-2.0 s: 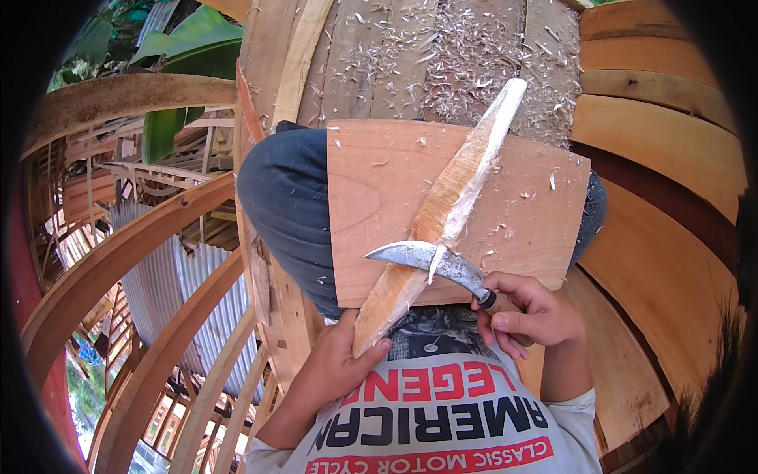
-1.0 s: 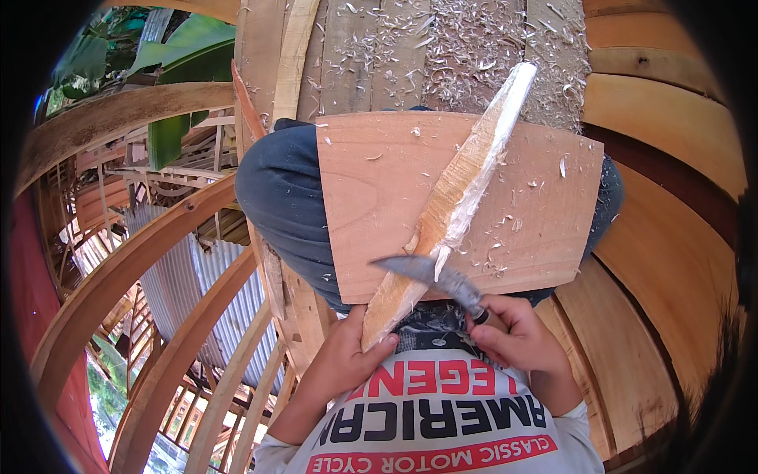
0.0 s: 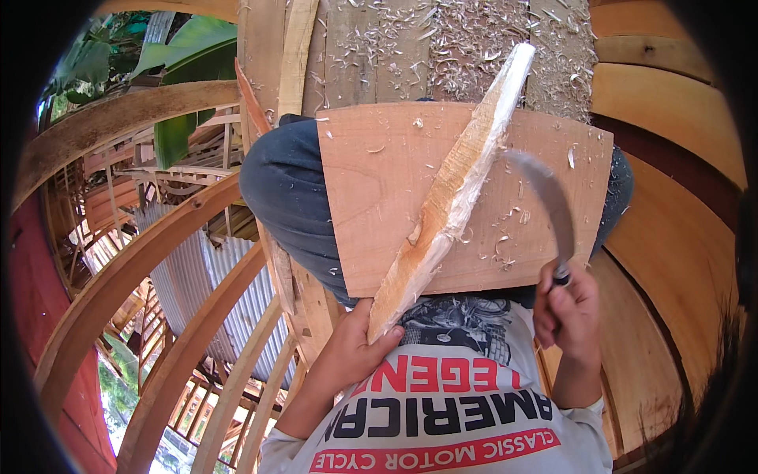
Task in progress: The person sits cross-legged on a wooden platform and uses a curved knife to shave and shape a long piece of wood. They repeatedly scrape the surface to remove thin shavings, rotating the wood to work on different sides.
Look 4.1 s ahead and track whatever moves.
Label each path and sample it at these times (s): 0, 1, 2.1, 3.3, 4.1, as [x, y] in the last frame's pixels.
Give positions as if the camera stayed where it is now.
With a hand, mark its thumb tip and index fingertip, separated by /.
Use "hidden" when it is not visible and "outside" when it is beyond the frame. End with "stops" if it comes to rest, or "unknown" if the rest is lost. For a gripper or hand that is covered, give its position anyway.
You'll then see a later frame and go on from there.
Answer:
long carved piece of wood: [451, 201] [437, 205] [445, 203] [414, 213] [438, 212]
curved knife: [560, 223] [580, 206] [474, 269] [472, 225] [466, 247]
left hand: [398, 328]/[389, 302] [390, 327]/[394, 308] [391, 320]/[392, 325] [366, 296]/[400, 312] [378, 292]/[403, 309]
right hand: [544, 292]/[533, 292] [557, 274]/[553, 267] [541, 275]/[527, 274] [485, 286]/[485, 271] [489, 282]/[500, 272]

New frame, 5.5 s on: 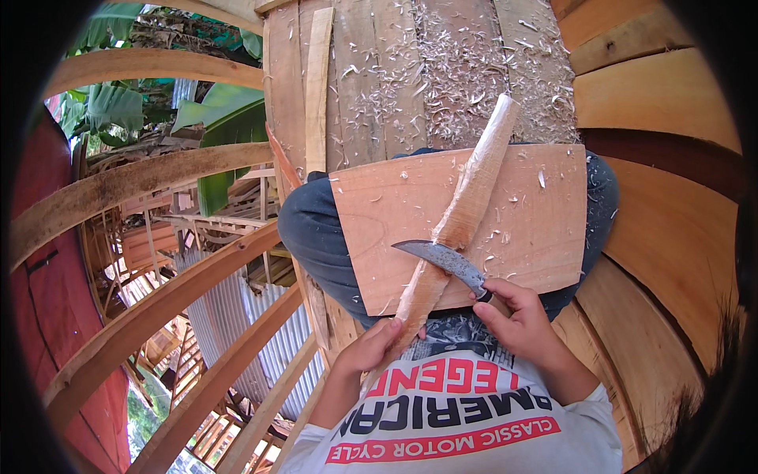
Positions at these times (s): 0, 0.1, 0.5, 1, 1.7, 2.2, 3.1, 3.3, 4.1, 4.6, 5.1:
long carved piece of wood: [449, 238] [448, 239] [451, 238] [454, 237] [454, 244] [463, 242] [503, 226] [504, 236] [489, 233] [492, 229] [479, 191]
curved knife: [458, 265] [477, 256] [492, 255] [457, 263] [584, 193] [611, 178] [640, 175] [630, 176] [621, 169] [622, 176] [501, 277]
left hand: [398, 318]/[422, 336] [398, 319]/[421, 335] [399, 319]/[422, 336] [399, 317]/[424, 334] [402, 319]/[425, 335] [405, 324]/[420, 337] [427, 308]/[400, 269] [462, 306]/[432, 253] [479, 292]/[446, 234] [453, 292]/[433, 249] [484, 286]/[465, 231]
right hand: [479, 305]/[477, 291] [487, 294]/[491, 276] [487, 293]/[487, 289] [474, 306]/[471, 299] [541, 247]/[538, 245] [576, 225]/[576, 215] [562, 214]/[592, 208] [554, 217]/[586, 210] [569, 221]/[587, 213] [582, 214]/[593, 211] [512, 317]/[519, 315]

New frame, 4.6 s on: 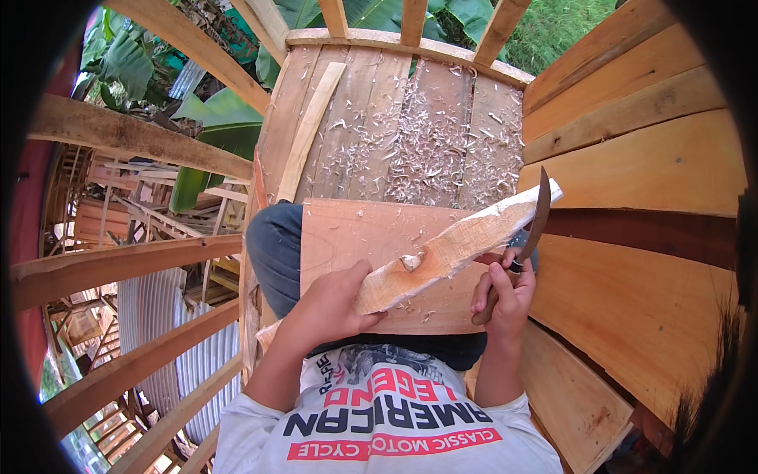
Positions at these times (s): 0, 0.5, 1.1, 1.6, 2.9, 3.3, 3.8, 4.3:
long carved piece of wood: [420, 267] [415, 234] [424, 242] [379, 239] [404, 248] [404, 238] [433, 279] [446, 281]
curved knife: [533, 235] [422, 307] [427, 305] [504, 257] [449, 263] [452, 282] [523, 263] [552, 257]
left hand: [381, 315]/[370, 278] [407, 307]/[398, 264] [415, 319]/[408, 281] [387, 315]/[375, 271] [389, 319]/[368, 285] [395, 316]/[374, 280] [397, 335]/[379, 319] [401, 345]/[412, 309]
right hand: [495, 261]/[506, 262] [429, 340]/[436, 341] [431, 333]/[436, 335] [485, 290]/[484, 305] [449, 304]/[453, 313] [442, 323]/[446, 327] [486, 265]/[481, 282] [497, 256]/[502, 278]

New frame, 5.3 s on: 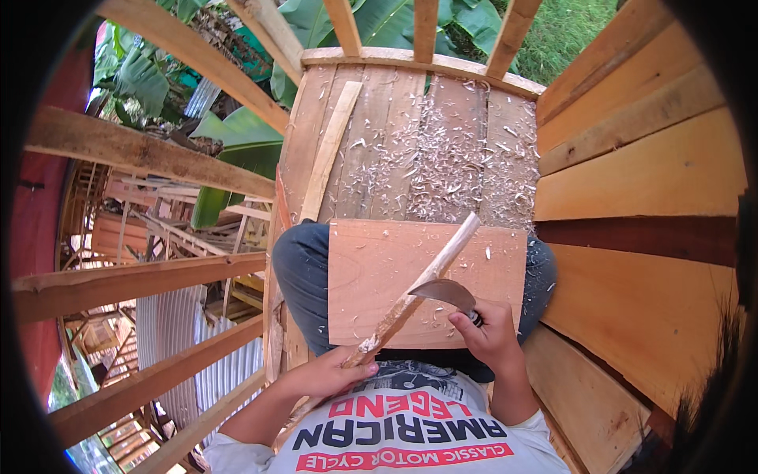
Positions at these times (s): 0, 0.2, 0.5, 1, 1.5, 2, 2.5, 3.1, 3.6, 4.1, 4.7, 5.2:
long carved piece of wood: [384, 332] [376, 340] [380, 346] [383, 349] [383, 348] [389, 353] [391, 353] [388, 356] [390, 358] [389, 355] stops
curved knife: [457, 295] [428, 308] [414, 316] [421, 313] [434, 290] [428, 317] [489, 252] [439, 309] [470, 300] [469, 276] [447, 301] [517, 248]
left hand: [380, 367]/[370, 372] [376, 372]/[365, 385] [377, 370]/[378, 371] [378, 371]/[374, 373] [379, 372]/[376, 374] [379, 377]/[376, 376] [379, 379]/[372, 379] [379, 378]/[369, 377] [379, 380]/[369, 377] [381, 377]/[368, 374] [377, 379]/[365, 376] [374, 384]/[365, 380]
right hand: [449, 316]/[457, 313] [428, 326]/[446, 325] [419, 328]/[442, 330] [416, 321]/[450, 321] [432, 299]/[466, 298] [426, 322]/[461, 326] [488, 267]/[511, 284] [431, 320]/[469, 323] [469, 308]/[499, 321] [474, 278]/[504, 297] [443, 309]/[477, 316] [502, 267]/[524, 290]

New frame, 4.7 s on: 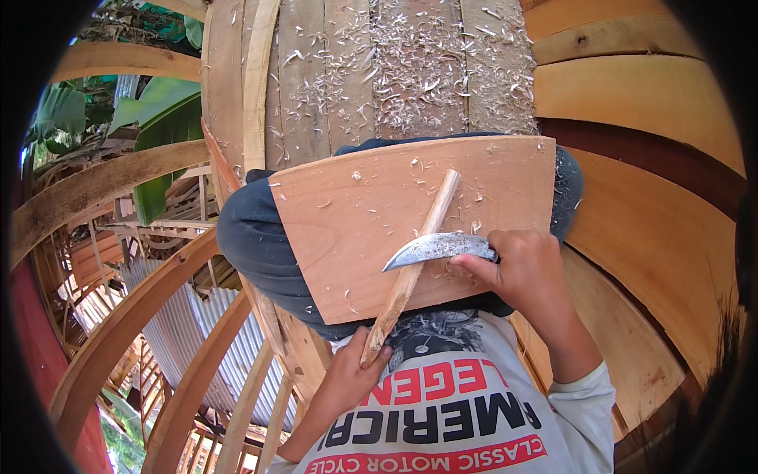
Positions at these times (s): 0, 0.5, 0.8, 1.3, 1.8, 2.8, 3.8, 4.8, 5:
long carved piece of wood: [392, 309] [389, 314] [379, 318] [383, 315] [384, 321] [387, 322] [388, 313] [389, 316] [383, 313]
curved knife: [457, 245] [536, 162] [430, 283] [444, 251] [437, 286] [580, 144] [455, 236] [600, 131] [457, 244]
left hand: [389, 348]/[374, 345] [387, 353]/[375, 347] [384, 352]/[382, 348] [387, 351]/[385, 347] [386, 354]/[389, 344] [384, 358]/[386, 352] [386, 351]/[388, 337] [382, 359]/[384, 345] [381, 349]/[384, 347]
right hand: [457, 261]/[497, 257] [523, 190]/[548, 214] [435, 297]/[473, 289] [447, 256]/[491, 247] [441, 298]/[483, 291] [559, 162]/[577, 195] [457, 247]/[502, 243] [572, 149]/[583, 185] [464, 260]/[505, 263]

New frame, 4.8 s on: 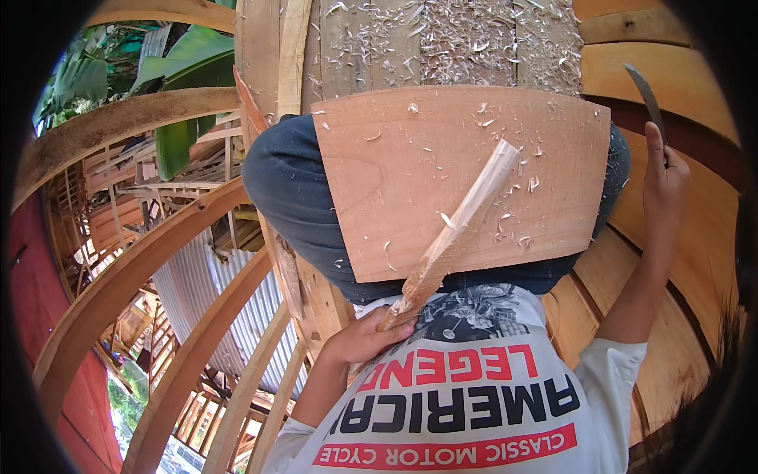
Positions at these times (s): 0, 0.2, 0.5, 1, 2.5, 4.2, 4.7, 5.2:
long carved piece of wood: [424, 282] [419, 278] [418, 278] [421, 274] [423, 270] [417, 264] [417, 267] [416, 272]
curved knife: [653, 109] [511, 203] [465, 247] [480, 222] [519, 164] [510, 194] [502, 189] [479, 250]
left hand: [412, 328]/[414, 313] [414, 317]/[415, 315] [410, 316]/[415, 312] [412, 314]/[419, 314] [417, 310]/[424, 308] [400, 312]/[412, 311] [402, 312]/[410, 313] [399, 318]/[410, 318]
right hand: [628, 121]/[634, 162] [519, 220]/[557, 231] [460, 267]/[506, 261] [477, 238]/[524, 231] [518, 181]/[564, 181] [514, 245]/[510, 268] [520, 225]/[513, 251] [511, 270]/[507, 291]

